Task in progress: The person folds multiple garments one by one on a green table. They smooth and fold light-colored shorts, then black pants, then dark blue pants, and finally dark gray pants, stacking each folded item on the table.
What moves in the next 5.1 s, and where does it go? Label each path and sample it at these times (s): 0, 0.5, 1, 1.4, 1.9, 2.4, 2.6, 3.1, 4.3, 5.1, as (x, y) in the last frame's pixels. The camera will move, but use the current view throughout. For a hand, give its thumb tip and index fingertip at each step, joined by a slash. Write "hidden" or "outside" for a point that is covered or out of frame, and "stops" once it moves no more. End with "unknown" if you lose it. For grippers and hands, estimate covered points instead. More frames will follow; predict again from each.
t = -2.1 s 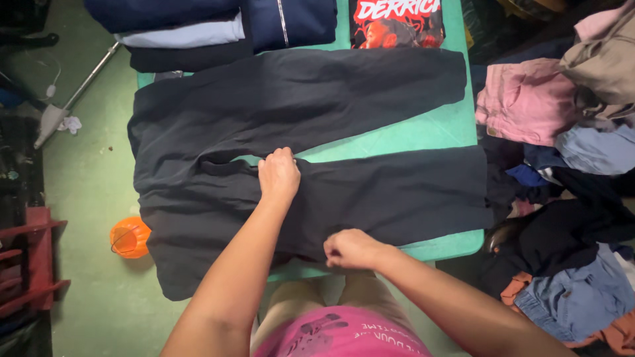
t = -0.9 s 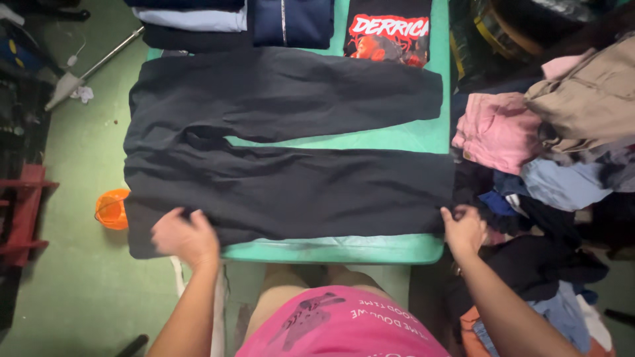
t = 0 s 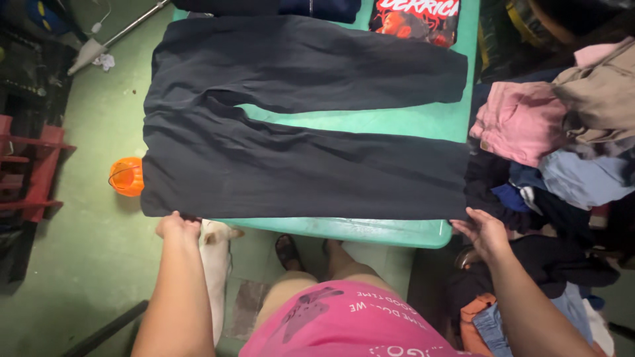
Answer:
dark gray pants: (293, 134) (292, 140) (296, 136) (296, 136) (302, 135) (287, 130) (284, 122) (289, 136) (303, 173) (318, 177)
left hand: (169, 211)/(177, 200) (260, 187)/(240, 160) (291, 224)/(279, 162) (280, 198)/(245, 151) (270, 143)/(264, 131) (209, 59)/(209, 49) (196, 37)/(200, 17) (200, 53)/(197, 42) (185, 192)/(189, 187) (237, 126)/(219, 117)
right hand: (468, 208)/(464, 211) (384, 201)/(399, 174) (365, 215)/(371, 179) (417, 198)/(447, 163) (408, 151)/(409, 138) (375, 62)/(375, 42) (341, 38)/(338, 14) (342, 83)/(344, 71) (451, 192)/(450, 190) (481, 152)/(487, 154)

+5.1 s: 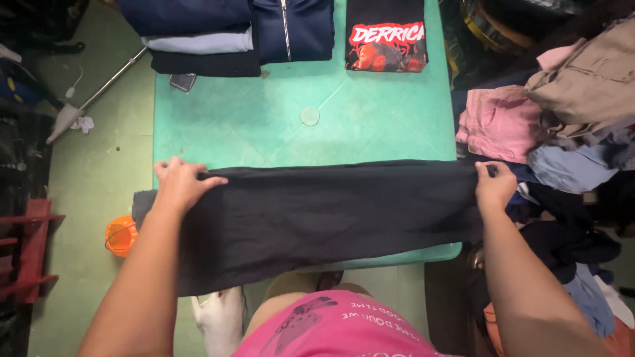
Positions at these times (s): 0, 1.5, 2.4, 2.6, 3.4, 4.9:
dark gray pants: (313, 218) (321, 172) (312, 171) (310, 170) (301, 193) (279, 204)
left hand: (224, 183)/(206, 177) (307, 191)/(304, 161) (282, 163)/(264, 127) (253, 152)/(227, 118) (339, 230)/(314, 194) (306, 222)/(302, 202)
right hand: (476, 163)/(482, 164) (360, 184)/(369, 157) (347, 153)/(356, 124) (389, 144)/(406, 119) (444, 200)/(458, 203) (372, 234)/(368, 201)

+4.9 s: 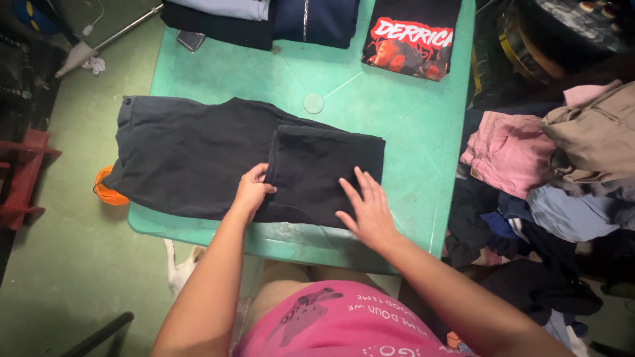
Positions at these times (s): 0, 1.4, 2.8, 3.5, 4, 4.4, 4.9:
dark gray pants: (253, 164) (254, 170) (245, 164) (230, 168) (230, 164) (268, 163) (302, 169)
left hand: (277, 189)/(278, 168) (292, 137)/(322, 148) (172, 171)/(130, 153) (144, 138)/(168, 153) (155, 158)/(168, 157) (248, 187)/(246, 184) (300, 125)/(300, 106)
right hand: (338, 214)/(342, 181) (316, 179)/(340, 134) (276, 208)/(273, 143) (173, 177)/(177, 152) (195, 159)/(190, 144) (246, 146)/(257, 122) (328, 162)/(330, 160)

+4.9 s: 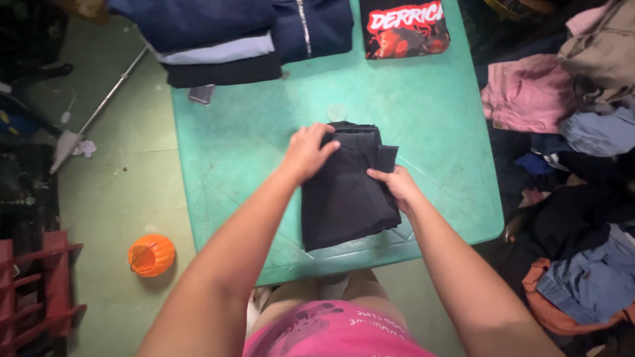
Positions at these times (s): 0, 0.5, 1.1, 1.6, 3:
dark gray pants: (349, 186) (354, 191) (370, 192) (360, 199) outside
left hand: (338, 147)/(331, 130) (327, 164)/(302, 173) (381, 198)/(382, 163) (359, 184)/(344, 146) outside
right hand: (371, 172)/(370, 170) (366, 155)/(382, 148) (366, 203)/(364, 171) (371, 201)/(384, 166) outside

